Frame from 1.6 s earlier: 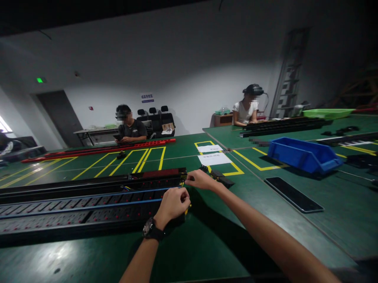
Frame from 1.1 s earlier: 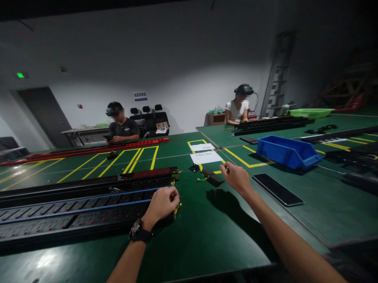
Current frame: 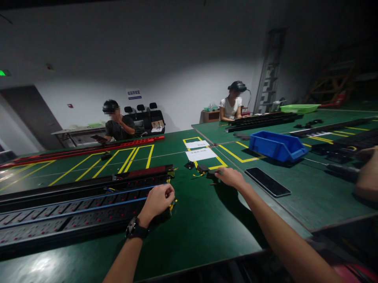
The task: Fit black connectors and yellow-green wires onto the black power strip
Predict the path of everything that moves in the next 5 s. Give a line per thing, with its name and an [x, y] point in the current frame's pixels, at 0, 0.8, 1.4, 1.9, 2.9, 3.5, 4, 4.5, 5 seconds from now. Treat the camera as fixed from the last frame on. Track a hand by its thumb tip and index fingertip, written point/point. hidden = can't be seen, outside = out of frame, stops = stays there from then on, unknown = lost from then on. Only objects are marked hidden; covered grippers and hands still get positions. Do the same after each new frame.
left hand: [172, 194]/[173, 197] [172, 193]/[173, 197] [172, 193]/[173, 196] [172, 193]/[173, 196] [174, 192]/[174, 196] [177, 195]/[176, 195] [179, 200]/[177, 196] [179, 197]/[176, 195] [175, 195]/[174, 195]

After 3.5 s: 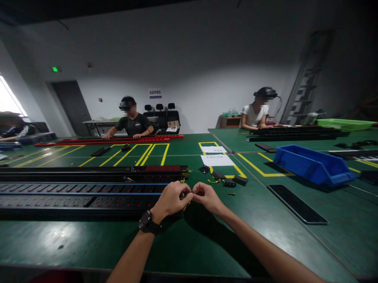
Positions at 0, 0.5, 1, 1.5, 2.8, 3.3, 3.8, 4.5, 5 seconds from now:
left hand: [192, 195]/[190, 195] [192, 200]/[190, 196] [193, 198]/[190, 196] [189, 195]/[187, 195] [182, 197]/[184, 199] [181, 196]/[181, 200] [181, 199]/[180, 202] [182, 200]/[186, 203] [186, 205]/[186, 205]

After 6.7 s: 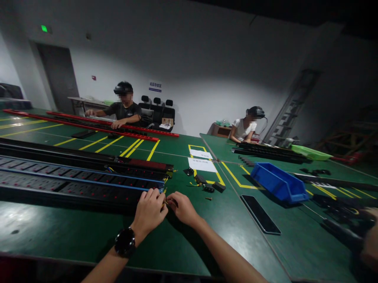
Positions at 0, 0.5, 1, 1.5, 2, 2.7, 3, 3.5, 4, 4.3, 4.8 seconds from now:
black terminal connector: [209, 189] [209, 189] [209, 189] [209, 189] [209, 188] [210, 187] [207, 186] [193, 182] [179, 194] [174, 206] [169, 209]
left hand: [162, 203]/[162, 203] [162, 205]/[162, 204] [163, 204]/[162, 205] [163, 205]/[162, 205] [162, 204]/[163, 204] [162, 205]/[163, 204] [163, 206]/[163, 206] [163, 207]/[163, 206] [163, 209]/[163, 207] [170, 208]/[164, 208] [169, 213]/[165, 207]
right hand: [169, 203]/[166, 203] [170, 204]/[166, 204] [169, 202]/[166, 204] [169, 202]/[166, 203] [195, 186]/[192, 186] [209, 190]/[212, 184] [210, 185]/[209, 186] [193, 181]/[195, 186] [181, 195]/[182, 192] [177, 206]/[177, 203] [172, 209]/[172, 206]

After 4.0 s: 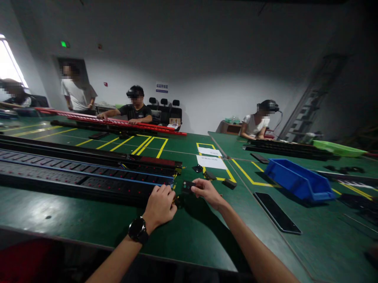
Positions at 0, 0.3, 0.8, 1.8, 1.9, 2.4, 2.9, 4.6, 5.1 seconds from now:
black terminal connector: [188, 188] [183, 199] [178, 202] [180, 197] [180, 197] [180, 197] [180, 198] hidden hidden
right hand: [191, 189]/[191, 187] [186, 200]/[187, 197] [181, 203]/[182, 200] [181, 198]/[178, 196] [181, 198]/[178, 196] [182, 198]/[179, 197] [181, 198]/[179, 197] [162, 220]/[161, 210] [152, 227]/[153, 207]

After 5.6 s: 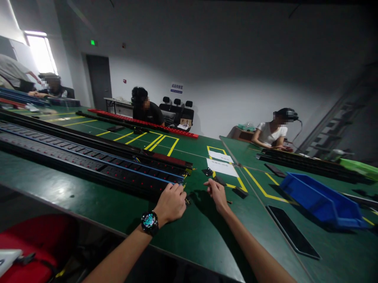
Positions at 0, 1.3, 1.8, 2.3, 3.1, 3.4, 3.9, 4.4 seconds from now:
black terminal connector: [187, 202] [186, 199] [186, 199] [186, 199] [195, 195] [193, 203] [196, 197] [189, 205]
right hand: [209, 178]/[204, 186] [200, 183]/[197, 191] [191, 197]/[189, 191] [191, 199]/[191, 196] [201, 193]/[202, 191] [198, 201]/[199, 197] [200, 196]/[201, 193] [194, 202]/[194, 200]

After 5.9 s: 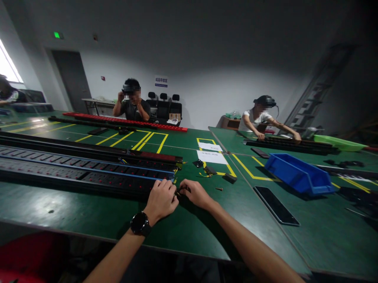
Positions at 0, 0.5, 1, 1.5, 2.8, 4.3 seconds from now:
short yellow-green wire: [204, 175] [204, 175] [204, 175] [204, 175] [205, 179] [211, 181]
right hand: [183, 191]/[180, 190] [184, 192]/[180, 191] [184, 192]/[180, 191] [184, 193]/[180, 191] [212, 179]/[208, 178] [206, 171]/[203, 168]

